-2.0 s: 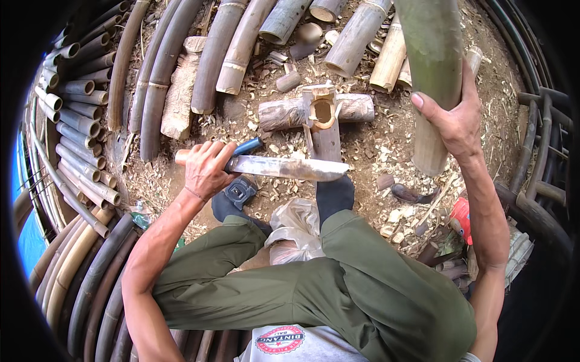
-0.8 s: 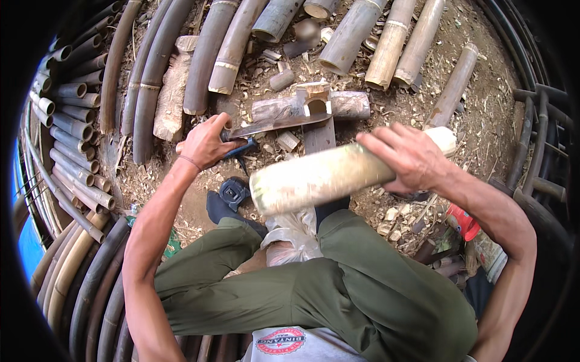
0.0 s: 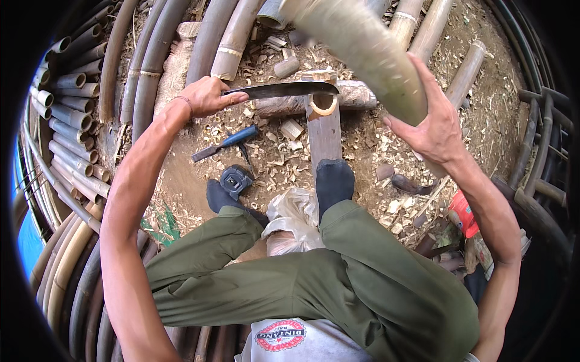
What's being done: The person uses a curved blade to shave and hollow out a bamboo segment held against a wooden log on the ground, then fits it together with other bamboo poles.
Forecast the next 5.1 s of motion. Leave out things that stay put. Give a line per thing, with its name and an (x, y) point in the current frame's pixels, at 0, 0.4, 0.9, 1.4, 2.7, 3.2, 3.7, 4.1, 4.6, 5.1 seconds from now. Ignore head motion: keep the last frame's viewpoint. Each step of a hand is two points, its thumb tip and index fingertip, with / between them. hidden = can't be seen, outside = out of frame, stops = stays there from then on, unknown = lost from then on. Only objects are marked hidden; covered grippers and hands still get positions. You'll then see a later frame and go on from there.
long machete with wooden handle: (261, 91) (268, 147) (259, 115) (182, 26) (245, 18) stops
thick greenish bamboo mallet: (390, 72) (414, 73) (382, 132) (370, 162) stops
curved carving knife with dark handle: hidden hidden hidden hidden (386, 123) (361, 157) (349, 73) (352, 140) (292, 118) (291, 135)
left hand: (248, 99)/(227, 102) (240, 145)/(234, 131) (242, 126)/(230, 118) (187, 51)/(163, 45) (352, 120)/(376, 119) (352, 129)/(352, 151) (312, 98)/(340, 94) (348, 200)/(334, 161) (263, 135)/(256, 124) (255, 138)/(260, 124)
right hand: (390, 122)/(406, 58) (404, 120)/(431, 58) (410, 154)/(404, 110) (382, 190)/(392, 187) (390, 129)/(381, 118) (354, 162)/(353, 144) (344, 99)/(349, 97) (346, 128)/(339, 138) (308, 101)/(291, 110) (314, 129)/(292, 130)

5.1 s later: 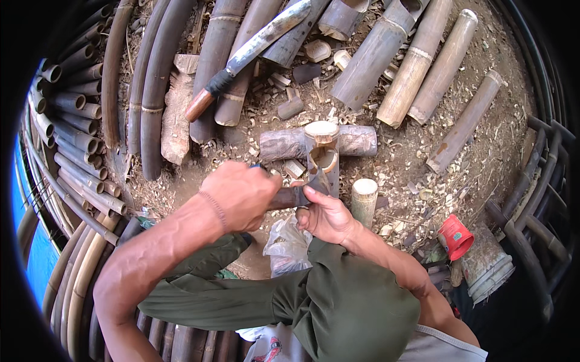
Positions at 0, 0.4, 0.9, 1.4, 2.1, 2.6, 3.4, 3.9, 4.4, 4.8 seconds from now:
curved carving knife with dark handle: (290, 195) (334, 200) (307, 210) (290, 190) (308, 203) (361, 179) (350, 169) (382, 166) (323, 199) (363, 197)
left hand: (258, 204)/(262, 189) (327, 233)/(316, 216) (287, 234)/(284, 215) (281, 211)/(275, 202) (302, 238)/(281, 229) (355, 166)/(359, 185) (340, 155)/(356, 169) (339, 164)/(359, 163) (320, 178)/(318, 201) (346, 176)/(362, 177)
right hand: (311, 186)/(292, 184) (330, 183)/(323, 187) (314, 194)/(306, 198) (288, 184)/(285, 192) (306, 205)/(298, 194) (362, 192)/(359, 173) (357, 179)/(356, 169) (374, 181)/(371, 169) (320, 208)/(322, 191) (372, 204)/(363, 181)

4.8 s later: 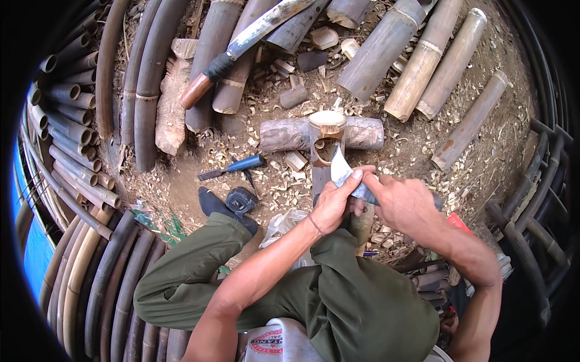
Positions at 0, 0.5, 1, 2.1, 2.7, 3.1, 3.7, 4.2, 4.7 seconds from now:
curved carving knife with dark handle: (372, 194) (338, 206) (336, 193) (362, 182) (288, 173) (286, 179) (310, 141) (313, 200) (292, 192)
left hand: (356, 171)/(371, 173) (339, 187)/(351, 188) (337, 174)/(341, 193) (355, 210)/(355, 190) (269, 193)/(259, 178) (273, 204)/(266, 189) (316, 152)/(311, 152) (302, 224)/(301, 207) (255, 199)/(266, 184)
right hand: (380, 201)/(373, 177) (352, 229)/(346, 198) (340, 213)/(340, 190) (354, 186)/(367, 179) (296, 154)/(282, 167) (289, 161)/(275, 179) (350, 152)/(333, 149) (319, 189)/(315, 190) (310, 181)/(295, 179)

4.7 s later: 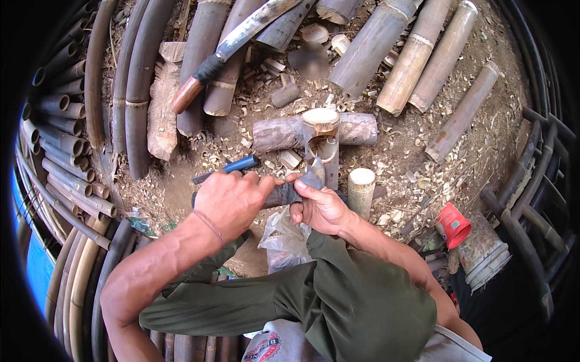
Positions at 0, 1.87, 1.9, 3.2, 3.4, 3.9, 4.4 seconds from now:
curved carving knife with dark handle: (285, 192) (300, 105) (286, 126) (349, 115) (382, 160) (326, 194) (371, 184)
left hand: (249, 202)/(258, 186) (296, 136)/(291, 131) (292, 141)/(287, 135) (302, 139)/(322, 132) (348, 157)/(369, 158) (324, 171)/(317, 198) (349, 162)/(369, 163)
right hand: (302, 180)/(288, 179) (340, 140)/(321, 141) (342, 140)/(320, 141) (341, 154)/(337, 145) (376, 176)/(373, 166) (317, 198)/(319, 186) (378, 192)/(371, 168)

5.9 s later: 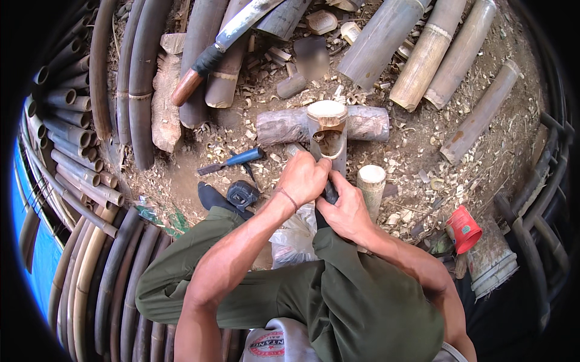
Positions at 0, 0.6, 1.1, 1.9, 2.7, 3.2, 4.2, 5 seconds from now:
curved carving knife with dark handle: (329, 189) (370, 122) (352, 193) (285, 172) (287, 170) (334, 189) (293, 191) (317, 198)
left hand: (329, 160)/(312, 175) (323, 135)/(352, 133) (342, 235)/(337, 192) (265, 194)/(259, 178) (242, 172)/(250, 157) (334, 221)/(328, 208) (255, 204)/(265, 186) (290, 215)/(289, 196)
right hand: (321, 196)/(324, 176) (356, 152)/(358, 143) (345, 186)/(342, 189) (286, 154)/(274, 169) (311, 166)/(290, 165) (330, 173)/(329, 175) (317, 182)/(301, 178) (326, 183)/(314, 181)

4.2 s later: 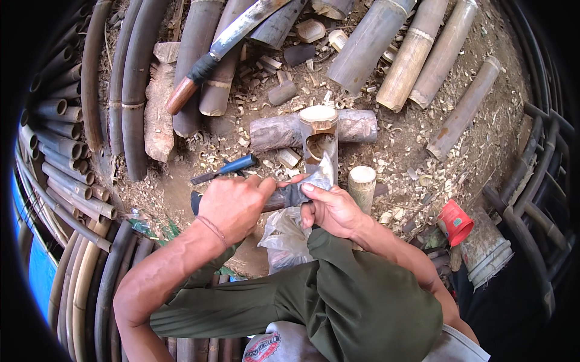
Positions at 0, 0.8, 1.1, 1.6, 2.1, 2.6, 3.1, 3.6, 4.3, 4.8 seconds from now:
curved carving knife with dark handle: (288, 195) (311, 199) (281, 183) (331, 188) (286, 189) (291, 194) (332, 186) (285, 170) (316, 188) (380, 163)
left hand: (252, 209)/(260, 192) (286, 218)/(284, 200) (241, 197)/(248, 180) (336, 221)/(329, 205) (250, 205)/(257, 186) (256, 212)/(262, 193) (335, 219)/(329, 201) (261, 186)/(253, 174) (305, 225)/(278, 211) (349, 161)/(367, 160)
right hand: (310, 184)/(295, 181) (319, 184)/(307, 184) (304, 180)/(285, 176) (327, 172)/(324, 173) (302, 180)/(287, 180) (307, 183)/(294, 181) (325, 170)/(323, 173) (289, 164)/(280, 160) (319, 200)/(309, 177) (379, 180)/(377, 166)

